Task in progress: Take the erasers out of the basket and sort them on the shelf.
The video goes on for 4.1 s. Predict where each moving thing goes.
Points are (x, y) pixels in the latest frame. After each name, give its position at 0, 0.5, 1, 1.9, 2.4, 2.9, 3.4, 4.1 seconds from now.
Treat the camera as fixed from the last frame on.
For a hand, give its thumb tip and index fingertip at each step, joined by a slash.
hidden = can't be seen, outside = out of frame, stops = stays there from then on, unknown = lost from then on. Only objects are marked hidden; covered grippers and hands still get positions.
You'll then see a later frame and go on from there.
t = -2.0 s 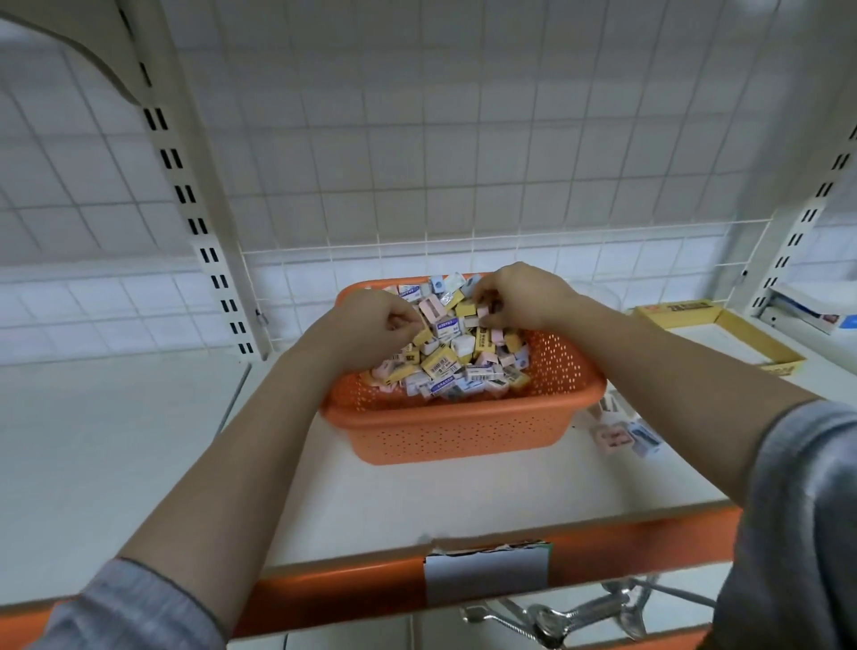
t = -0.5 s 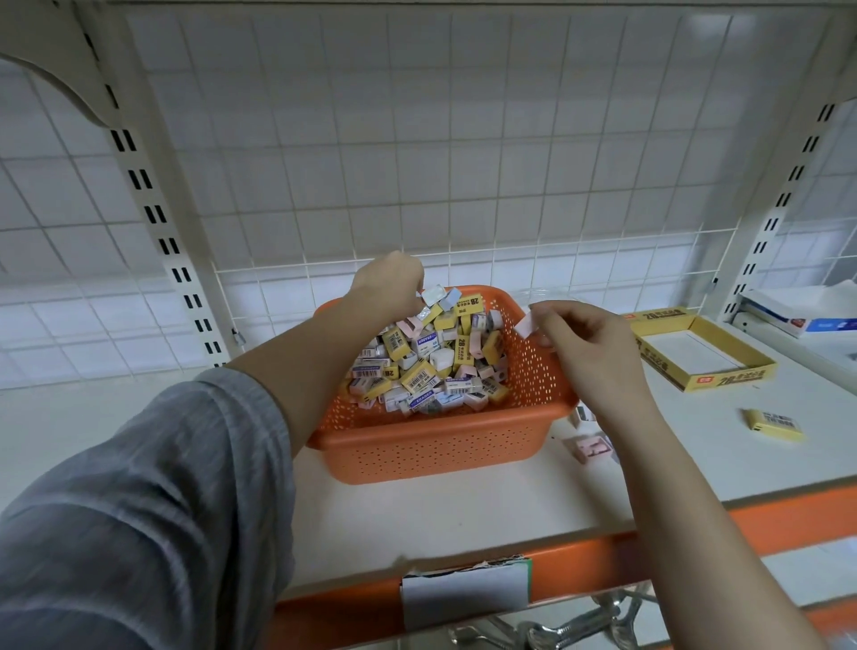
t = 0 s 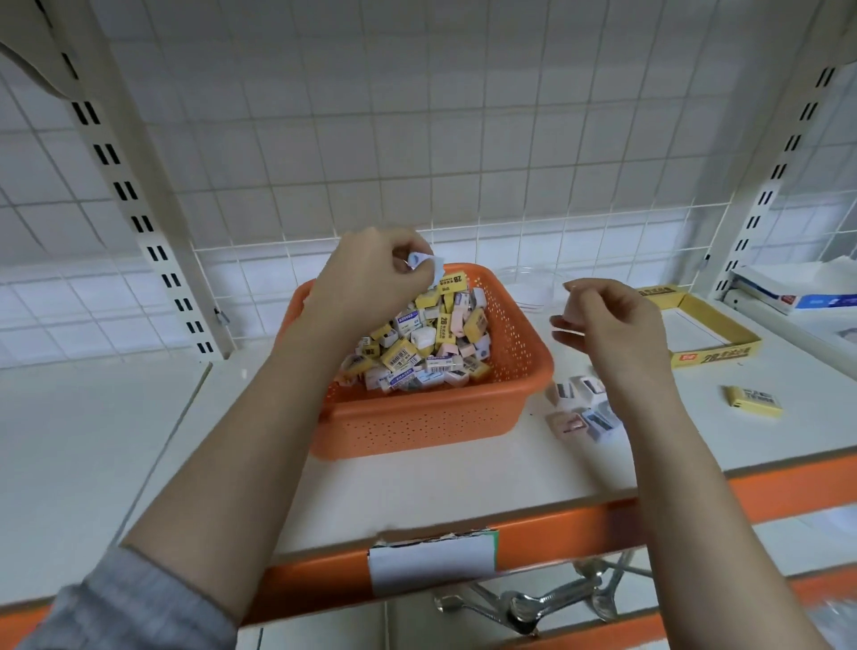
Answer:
pink eraser: (557, 343) (603, 375) (569, 368) (559, 375) stops
light blue eraser: (423, 264) (578, 365) (592, 448) (603, 458) stops
light blue eraser: (433, 277) (433, 277) (433, 277) (433, 277) (432, 277) (455, 272) (485, 299) (665, 369)
white eraser with blue label: hidden hidden hidden hidden (376, 282) (377, 283) (379, 270) (573, 348)
left hand: (429, 258)/(435, 262) (583, 381)/(571, 334) (591, 457)/(592, 426) (402, 311)/(415, 311) (360, 298)/(374, 299) (376, 287)/(381, 267) (386, 274)/(387, 253) (588, 354)/(588, 323)
right hand: (579, 291)/(560, 289) (601, 384)/(586, 365) (565, 376)/(557, 354) (472, 271)/(458, 259) (443, 278)/(423, 267) (449, 276)/(453, 272) (481, 285)/(476, 295) (650, 358)/(648, 353)

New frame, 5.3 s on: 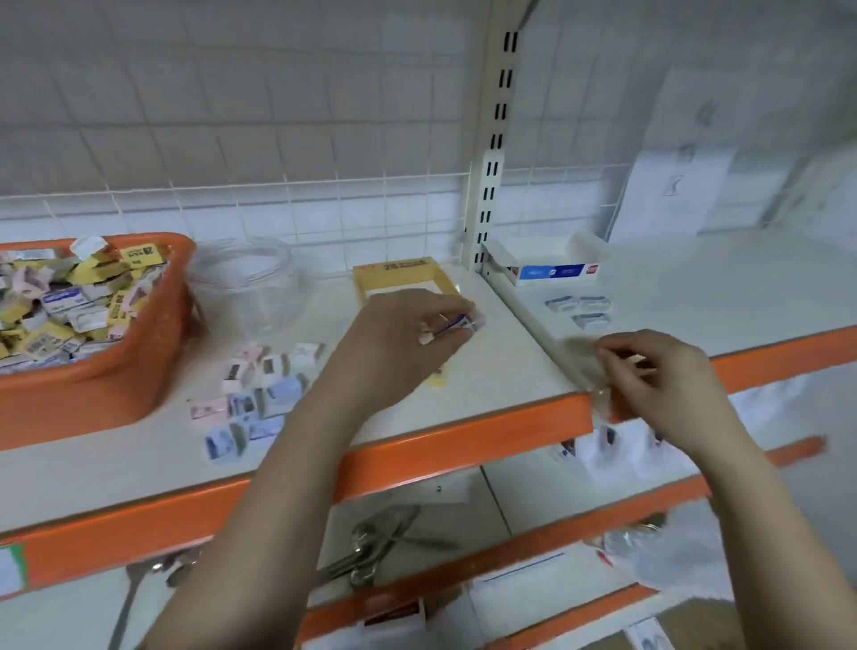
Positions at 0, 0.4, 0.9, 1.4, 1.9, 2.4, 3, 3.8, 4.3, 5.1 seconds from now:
white eraser with blue label: (451, 326) (578, 299) (574, 305) (561, 305) stops
yellow eraser: hidden hidden hidden hidden hidden (141, 299) (93, 281) (67, 267) (256, 290) (445, 347)
pink eraser: hidden hidden hidden hidden hidden hidden (6, 284) (1, 255) (93, 276) (300, 376)
left hand: (471, 328)/(483, 314) (595, 302)/(596, 285) (585, 302)/(580, 293) (502, 243)/(511, 243) (16, 246)/(46, 243) outside outside outside/(11, 238) (60, 288)/(91, 270) (307, 392)/(297, 350)
right hand: (603, 357)/(588, 351) (667, 352)/(650, 361) (670, 351)/(650, 363) (606, 301)/(597, 335) (214, 262)/(203, 277) (138, 302)/(135, 292) (97, 291)/(109, 274) (61, 255)/(73, 259) (255, 272)/(255, 270) (449, 337)/(454, 340)

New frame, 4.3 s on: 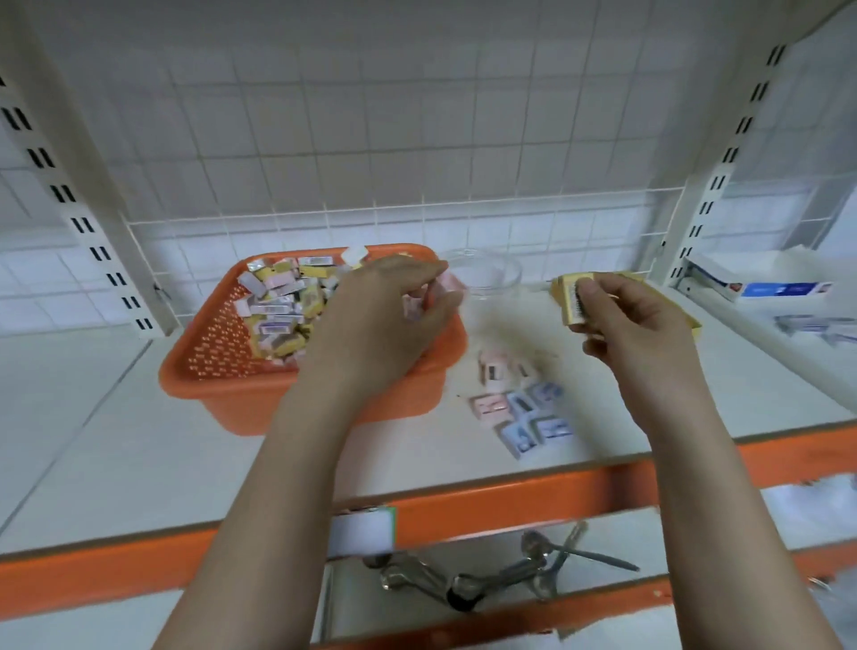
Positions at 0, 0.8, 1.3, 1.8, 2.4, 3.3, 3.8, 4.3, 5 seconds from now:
yellow eraser: (577, 299) (679, 363) (687, 368) stops
pink eraser: (450, 281) (586, 381) (512, 402) (473, 428) stops
pink eraser: hidden hidden hidden hidden hidden (400, 269) (443, 265) (493, 278) (526, 375)
white eraser with blue label: hidden hidden hidden hidden hidden hidden (333, 270) (340, 261) (439, 319)
left hand: (458, 291)/(450, 276) (620, 398)/(599, 356) (534, 414)/(522, 374) (479, 422)/(489, 395) (317, 304)/(330, 300) (315, 265)/(316, 262) (324, 274)/(323, 285) (318, 261)/(332, 263) (433, 321)/(426, 306)
right hand: (583, 282)/(570, 280) (690, 352)/(685, 356) (654, 386)/(640, 379) (614, 392)/(600, 416) (430, 273)/(425, 272) (387, 279)/(392, 256) (429, 269)/(436, 251) (490, 292)/(483, 245) (533, 392)/(520, 370)

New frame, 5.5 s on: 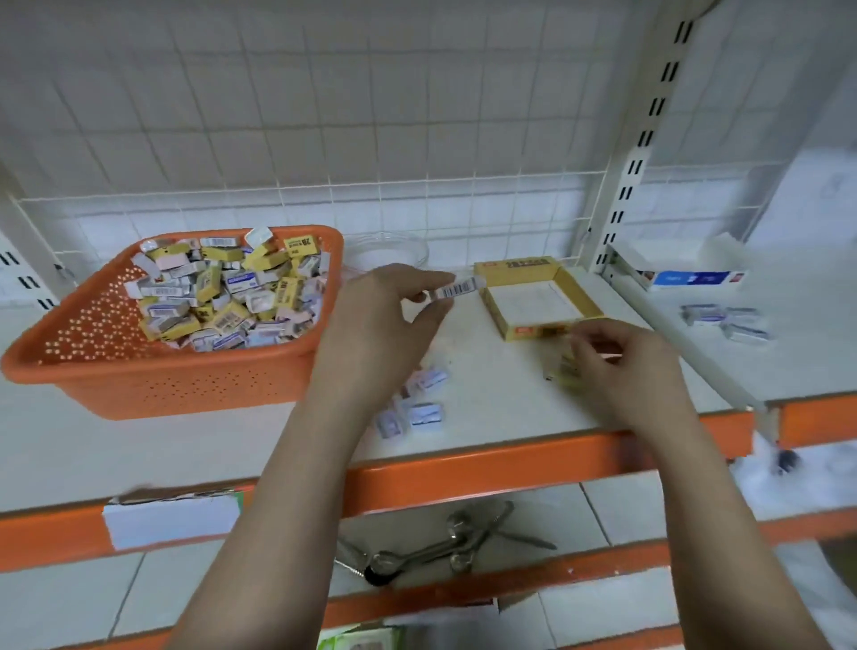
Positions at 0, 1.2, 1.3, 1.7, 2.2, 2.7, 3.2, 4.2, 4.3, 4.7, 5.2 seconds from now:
white eraser with blue label: (455, 288) (735, 348) stops
white eraser: (257, 237) (257, 237) (257, 237) (257, 237) (257, 237) (262, 236) (239, 235) (335, 278) (390, 287) (453, 386) (453, 394)
white eraser with blue label: hidden hidden hidden hidden hidden hidden hidden (195, 248) (235, 253) (373, 312) (432, 307)
left hand: (445, 295)/(453, 270) (714, 326)/(709, 311) (681, 303)/(684, 299) (371, 255)/(388, 258) (113, 275)/(138, 268) (115, 291)/(141, 284) (145, 240)/(153, 225) (173, 228)/(198, 236) (216, 238)/(235, 243) (352, 299)/(367, 299) (420, 297)/(421, 283)
right hand: (574, 337)/(561, 334) (853, 367)/(829, 364) (824, 349)/(803, 348) (527, 295)/(516, 292) (279, 232)/(277, 223) (272, 224)/(261, 212) (246, 236)/(245, 225) (351, 278)/(335, 268) (414, 281)/(397, 273) (460, 373)/(456, 378) (531, 365)/(521, 365)

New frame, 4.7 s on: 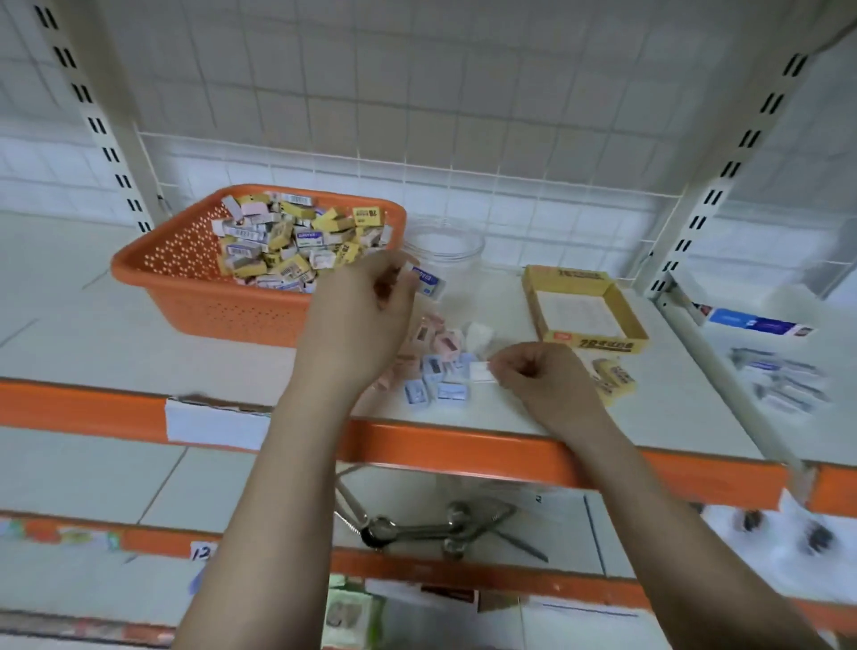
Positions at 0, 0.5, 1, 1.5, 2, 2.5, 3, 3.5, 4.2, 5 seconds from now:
white eraser with blue label: (424, 281) (479, 289) (782, 353) (799, 370) stops
yellow eraser: (367, 216) (367, 216) hidden hidden hidden hidden (366, 215) (373, 202) (342, 215) (348, 216)
white eraser with blue label: (295, 200) (295, 200) (295, 200) (295, 200) (295, 200) (295, 200) (295, 200) (295, 200) (301, 200) (289, 172)
left hand: (409, 266)/(421, 270) (471, 277)/(474, 265) (773, 352)/(781, 341) (782, 369)/(793, 355) (716, 289)/(728, 288) (346, 199)/(365, 202) (231, 204)/(251, 203) (255, 182)/(272, 171) (292, 202)/(300, 189) (278, 169)/(293, 161)
right hand: (492, 361)/(486, 364) (563, 367)/(552, 366) outside (856, 441)/(842, 467) (822, 384)/(829, 427) (482, 232)/(473, 254) (361, 209)/(358, 200) (364, 202)/(375, 198) (329, 218)/(323, 212) (338, 221)/(331, 211)

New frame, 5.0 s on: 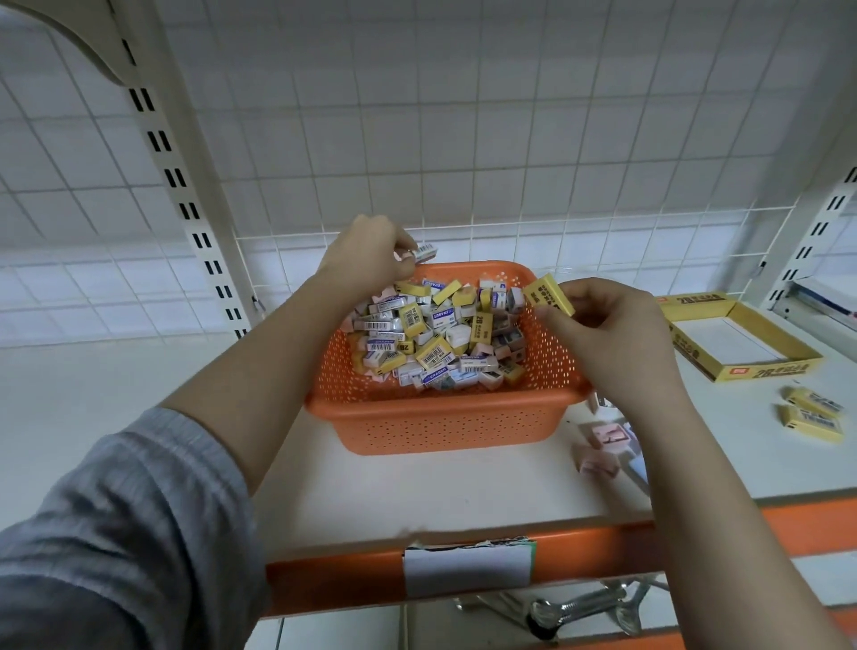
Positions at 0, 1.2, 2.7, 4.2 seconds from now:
yellow eraser: (548, 296) outside hidden outside
white eraser with blue label: (419, 253) (807, 410) outside hidden
left hand: (409, 253)/(414, 241) (774, 393)/(769, 376) outside (379, 328)/(392, 319)
right hand: (541, 304)/(541, 296) outside/(853, 402) outside (501, 300)/(486, 289)

